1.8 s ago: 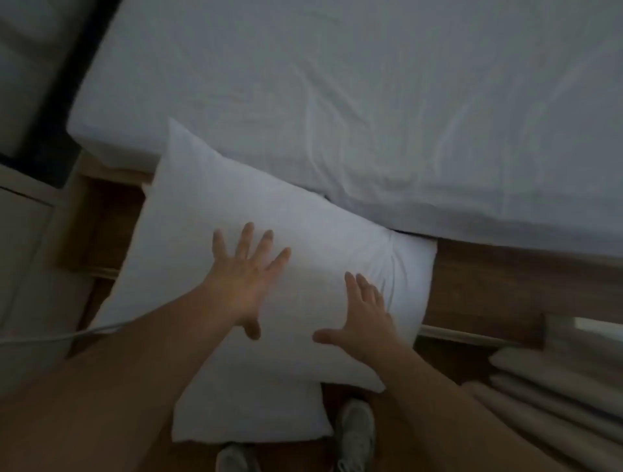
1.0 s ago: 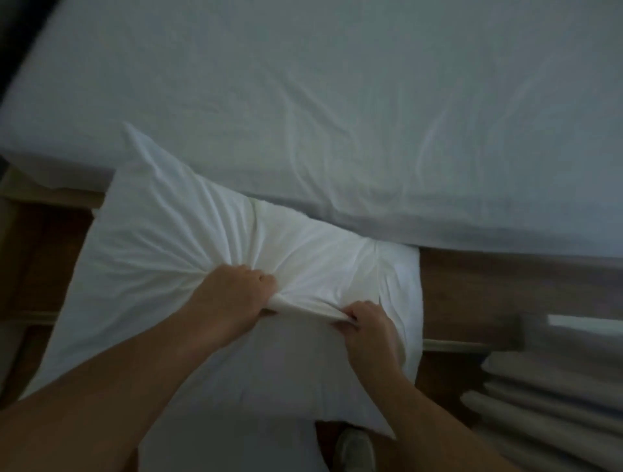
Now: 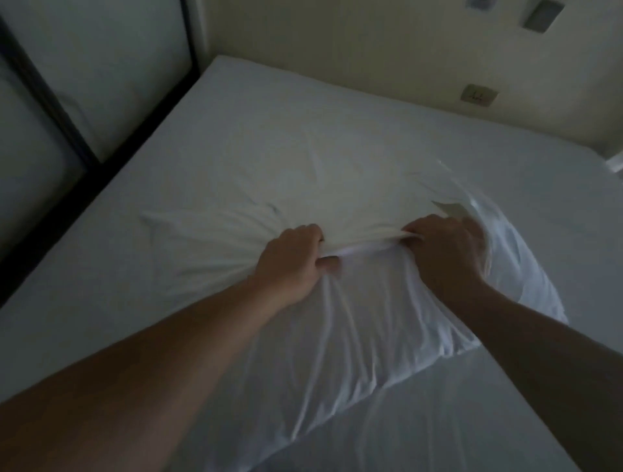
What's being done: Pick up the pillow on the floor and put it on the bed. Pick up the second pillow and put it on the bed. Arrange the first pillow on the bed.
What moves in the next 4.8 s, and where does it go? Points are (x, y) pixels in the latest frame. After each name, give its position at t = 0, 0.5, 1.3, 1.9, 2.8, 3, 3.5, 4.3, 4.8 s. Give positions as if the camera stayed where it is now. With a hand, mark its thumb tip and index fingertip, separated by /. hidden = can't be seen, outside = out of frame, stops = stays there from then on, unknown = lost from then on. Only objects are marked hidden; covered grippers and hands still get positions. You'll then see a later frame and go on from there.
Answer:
white pillow: (336, 292) (324, 308) (324, 308) (324, 308) (324, 308) (324, 308) hidden hidden hidden
white pillow: outside outside outside outside outside outside (167, 297) (185, 304) (190, 251)
left hand: (339, 257)/(319, 248) (289, 272)/(274, 248) outside outside outside outside (183, 299)/(127, 265) (195, 287)/(160, 270) (156, 242)/(149, 233)
right hand: (412, 233)/(409, 236) (327, 253)/(329, 246) outside outside outside outside (226, 263)/(180, 216) (209, 250)/(199, 236) (208, 190)/(194, 183)

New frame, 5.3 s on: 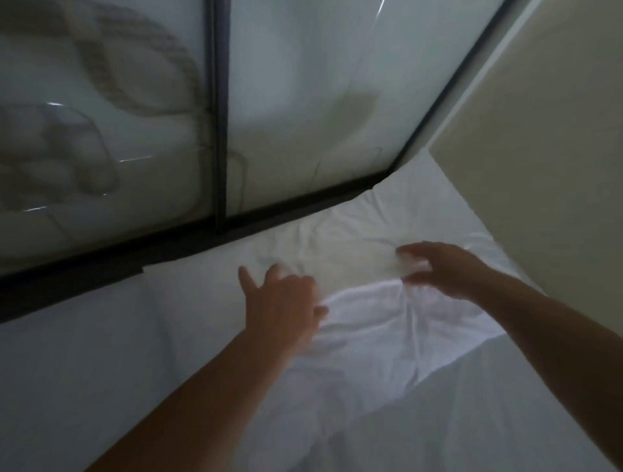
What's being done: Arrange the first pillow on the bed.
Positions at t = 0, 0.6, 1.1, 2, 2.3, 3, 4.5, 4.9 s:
white pillow: (336, 307) (306, 302) (325, 287) (426, 237) (417, 264) (400, 267) (406, 243) (406, 243)
left hand: (328, 305)/(313, 284) (354, 325)/(336, 260) (340, 316)/(334, 275) (436, 233)/(424, 237) (439, 274)/(412, 240) (407, 279)/(397, 271) (413, 257)/(391, 229) (416, 262)/(395, 231)
right hand: (403, 281)/(400, 246) (380, 307)/(369, 251) (369, 309)/(359, 263) (470, 211)/(469, 201) (447, 235)/(454, 231) (447, 250)/(442, 255) (466, 222)/(484, 221) (458, 213)/(473, 209)

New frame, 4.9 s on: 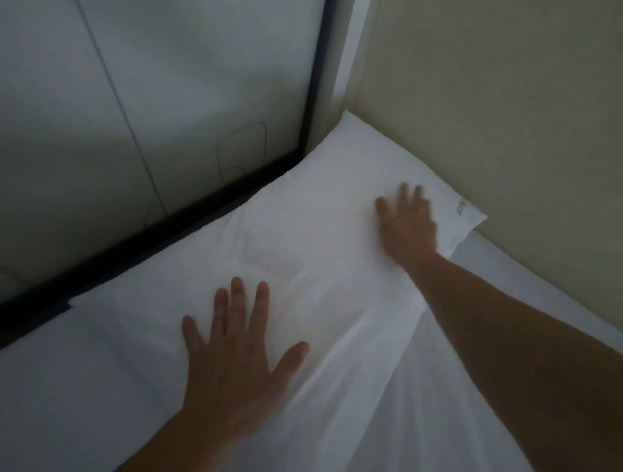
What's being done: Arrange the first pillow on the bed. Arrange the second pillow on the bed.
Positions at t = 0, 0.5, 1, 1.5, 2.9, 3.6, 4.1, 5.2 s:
left hand: (301, 338)/(257, 277) (256, 349)/(253, 289) (116, 327)/(119, 266) unknown
right hand: (382, 200)/(406, 186) (293, 255)/(297, 227) outside outside unknown

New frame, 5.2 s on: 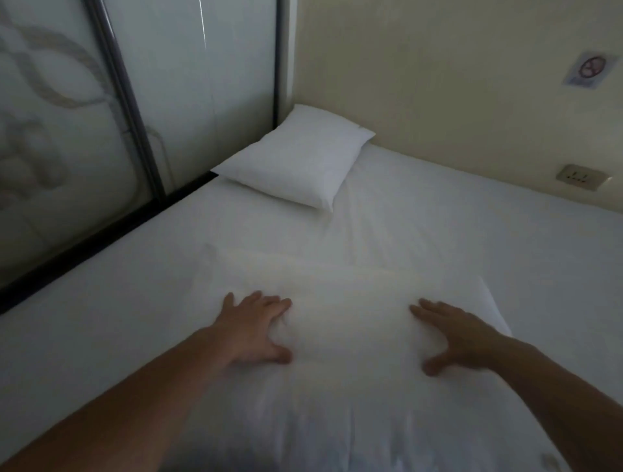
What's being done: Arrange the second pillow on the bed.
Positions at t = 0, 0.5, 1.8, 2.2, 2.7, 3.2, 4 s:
white pillow: (350, 365) (347, 340) (144, 279) (147, 276) (156, 277) stops
left hand: (292, 355)/(287, 296) (277, 341)/(273, 334) (100, 236)/(100, 243) (128, 239)/(106, 222) (170, 277)/(113, 252) (130, 277)/(92, 264) outside
right hand: (421, 366)/(414, 301) (422, 323)/(414, 319) (212, 171)/(209, 175) (144, 214)/(144, 197) (222, 188)/(236, 176) (222, 204)/(237, 190) (28, 458)/outside

